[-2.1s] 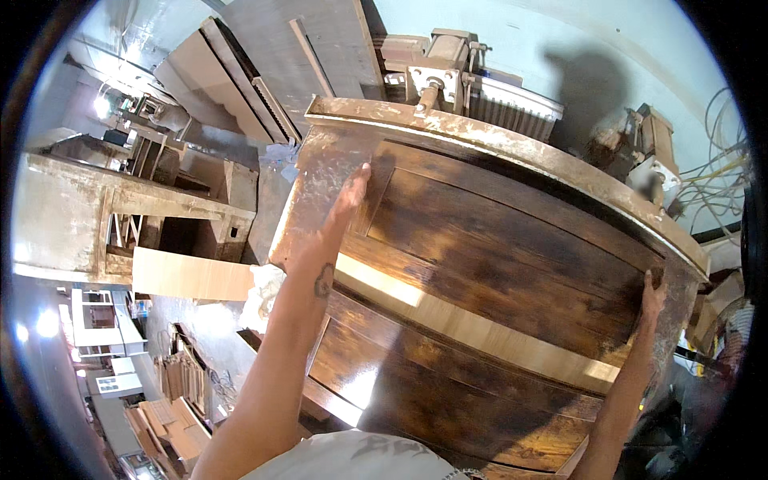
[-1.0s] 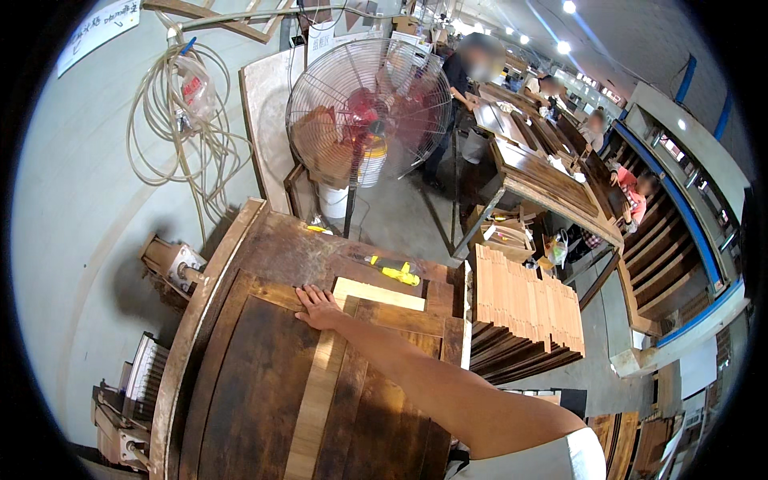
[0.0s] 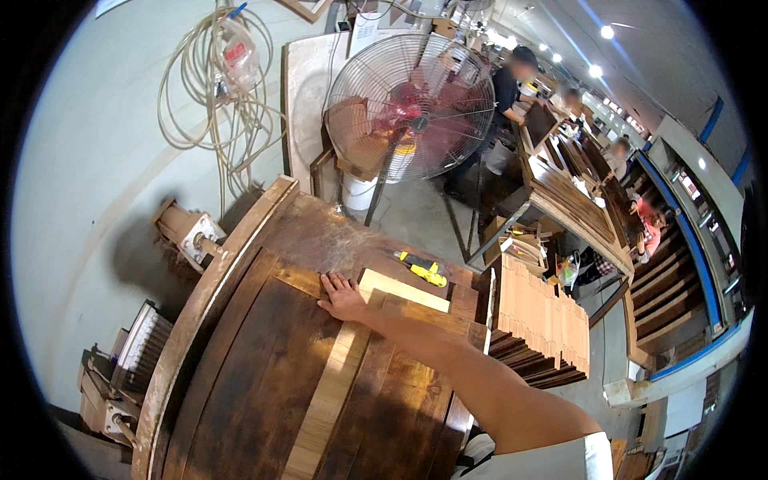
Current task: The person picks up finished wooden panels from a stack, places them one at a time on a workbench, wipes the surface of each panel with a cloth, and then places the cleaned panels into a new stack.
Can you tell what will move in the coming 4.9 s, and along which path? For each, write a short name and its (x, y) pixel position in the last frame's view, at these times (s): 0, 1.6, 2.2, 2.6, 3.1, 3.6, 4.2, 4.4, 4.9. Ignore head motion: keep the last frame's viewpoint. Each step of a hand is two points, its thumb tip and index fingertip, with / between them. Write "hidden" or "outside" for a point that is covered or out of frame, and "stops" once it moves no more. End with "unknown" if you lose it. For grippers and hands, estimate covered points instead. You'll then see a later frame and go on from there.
dark stained wooden door panel: (246, 378) (370, 478) (372, 469) (378, 468) (379, 476) (375, 440) (380, 444) (379, 448) (390, 477)
right hand: (318, 302)/(323, 276) (495, 264)/(482, 264) (453, 299)/(451, 287) (450, 298)/(459, 279) (454, 298)/(462, 278) (457, 300)/(463, 285) (458, 300)/(466, 284) (451, 303)/(462, 284) (443, 318)/(450, 305)

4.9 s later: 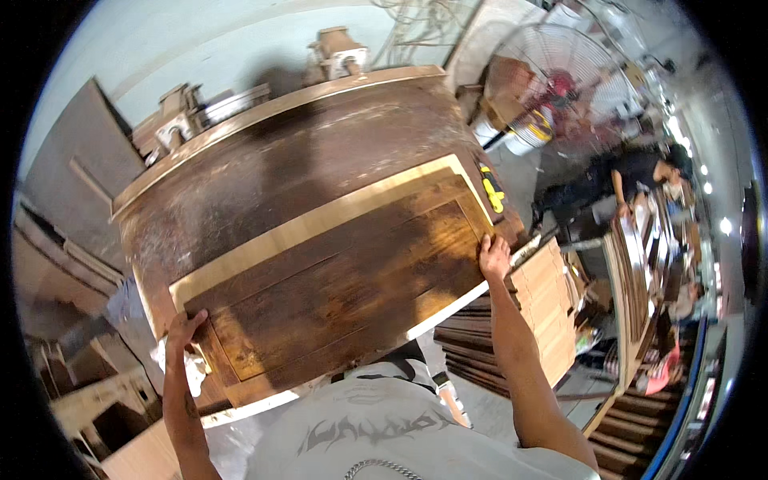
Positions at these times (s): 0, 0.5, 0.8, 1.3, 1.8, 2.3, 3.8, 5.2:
dark stained wooden door panel: (348, 294) (373, 271) (388, 261) (351, 300) stops
dark stained wooden door panel: hidden hidden hidden hidden (530, 387) (625, 399) (306, 178) (302, 180)
left hand: (207, 310)/(197, 320) (207, 307)/(198, 308) (206, 291)/(202, 295) (287, 283)/(288, 283) (530, 305)/(524, 301) (564, 430)/(565, 414) (263, 216)/(272, 228) (205, 225)/(191, 222)
right hand: (488, 241)/(499, 241) (487, 243)/(495, 245) (483, 240)/(492, 239) (558, 368)/(560, 372) (546, 382)/(535, 385) (663, 423)/(662, 404) (423, 140)/(442, 140) (431, 145)/(436, 133)

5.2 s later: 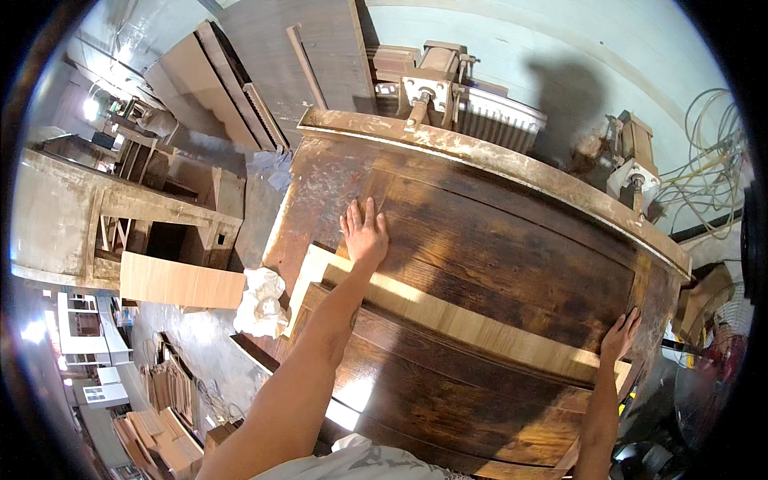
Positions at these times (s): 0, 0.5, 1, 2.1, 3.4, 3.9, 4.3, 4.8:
dark stained wooden door panel: (504, 258) (505, 262) (518, 265) (466, 336) (451, 402) (451, 400) (472, 352) (403, 435)
left hand: (380, 217)/(368, 200) (373, 219)/(365, 201) (368, 215)/(362, 197) (259, 229)/(288, 230) (281, 346)/(282, 333) (284, 345)/(281, 331) (258, 324)/(261, 310) (455, 441)/(466, 422)
right hand: (623, 317)/(635, 308) (620, 315)/(633, 309) (619, 317)/(632, 310) (682, 398)/(671, 383) (569, 459)/(582, 453) (552, 460)/(570, 449) outside outside

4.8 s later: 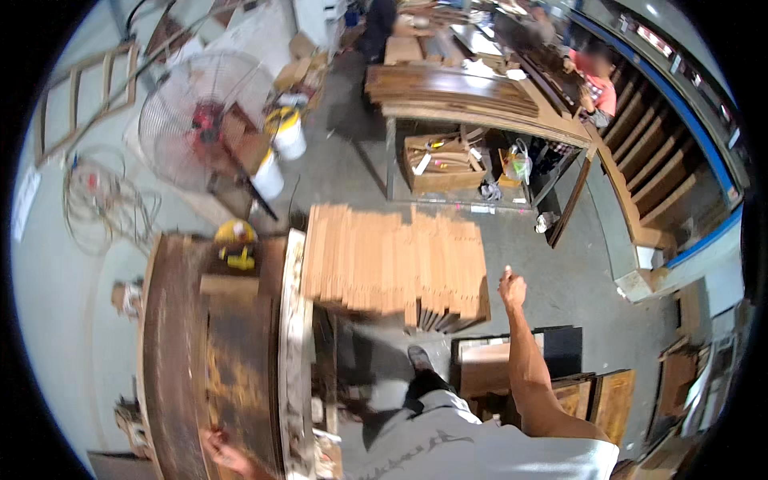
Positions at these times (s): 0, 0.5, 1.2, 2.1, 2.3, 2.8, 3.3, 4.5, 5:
dark stained wooden door panel: hidden (492, 270) (187, 378) (151, 436) (155, 444) (161, 429) (184, 405) (192, 400) (194, 392)
left hand: (211, 436)/(209, 428) (475, 323)/(462, 297) (308, 376)/(303, 360) (197, 470)/(186, 455) (211, 474)/(199, 462) outside (192, 444)/(191, 436) (195, 473)/outside (197, 476)/outside
right hand: (500, 269)/(501, 279) (516, 235)/(499, 251) (151, 354)/(128, 317) (173, 266)/(186, 244) (183, 244)/(198, 220) (172, 278)/(182, 253) (176, 307)/(190, 288) (190, 300)/(187, 285) (187, 303)/(183, 288)

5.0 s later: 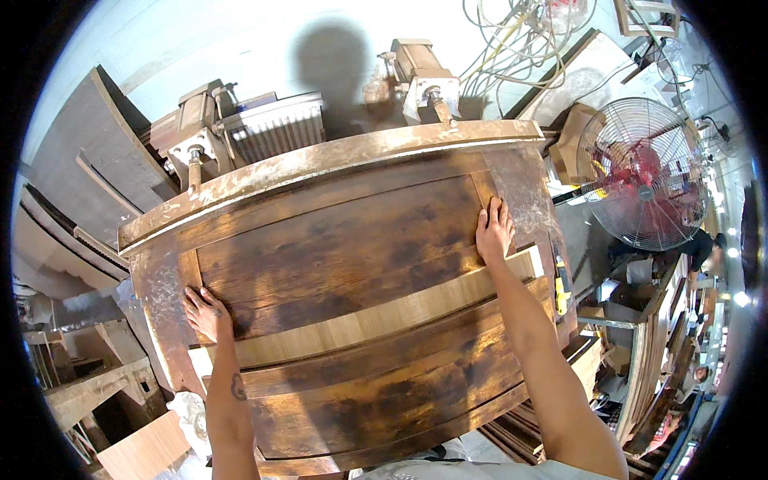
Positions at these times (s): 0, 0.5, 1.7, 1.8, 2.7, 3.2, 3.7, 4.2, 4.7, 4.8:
dark stained wooden door panel: (346, 246) (345, 251) (353, 225) (361, 293) (368, 351) (383, 334) (409, 361) stops
white wiping cloth: (191, 421) (191, 421) (191, 421) (191, 421) (191, 421) (198, 412) (252, 432) (562, 463) (571, 436) (572, 445)
left hand: (203, 291)/(186, 290) (204, 292)/(187, 291) (120, 306)/(133, 294) (102, 387)/(116, 352) (235, 466)/(242, 448) (205, 424)/(199, 427) (265, 476)/(261, 448) (556, 451)/(562, 446) (570, 427)/(561, 415) (570, 422)/(567, 414)
right hand: (483, 213)/(496, 199) (485, 211)/(496, 196) (564, 191)/(546, 182) (623, 256)/(596, 230) (571, 341)/(571, 336) (570, 344)/(570, 331) (571, 416)/(568, 401) (557, 445)/(564, 431) (602, 410)/(596, 400) (600, 418)/(591, 418)

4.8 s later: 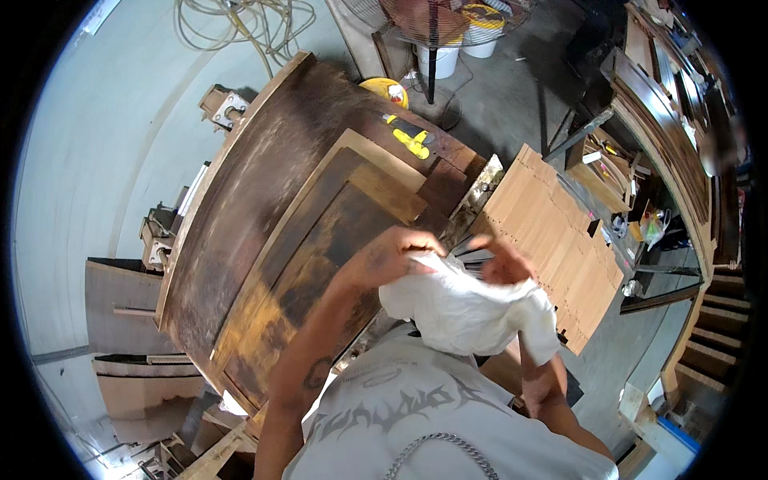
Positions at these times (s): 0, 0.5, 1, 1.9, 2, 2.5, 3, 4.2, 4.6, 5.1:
dark stained wooden door panel: (314, 274) (314, 274) (314, 274) (314, 274) (314, 274) (314, 274) (314, 274) (314, 274) (326, 304) (325, 287)
white wiping cloth: (470, 306) (495, 271) (455, 241) (444, 232) (467, 213) (445, 243) (446, 226) (258, 372) (229, 408) (229, 408)
left hand: (442, 272)/(439, 262) (442, 309)/(442, 291) (360, 262)/(347, 247) (363, 264)/(350, 248) (363, 264)/(349, 248) (359, 265)/(349, 250) (362, 262)/(344, 245) (240, 390)/(229, 383) (257, 404)/(246, 397) (256, 398)/(256, 400)
right hand: (525, 246)/(490, 253) (495, 249)/(482, 247) (441, 218)/(445, 210) (457, 203)/(458, 197) (493, 198)/(490, 191) (438, 214)/(443, 201) (441, 197)/(439, 183) (265, 364)/(254, 335) (413, 201)/(419, 180) (426, 196)/(440, 174)

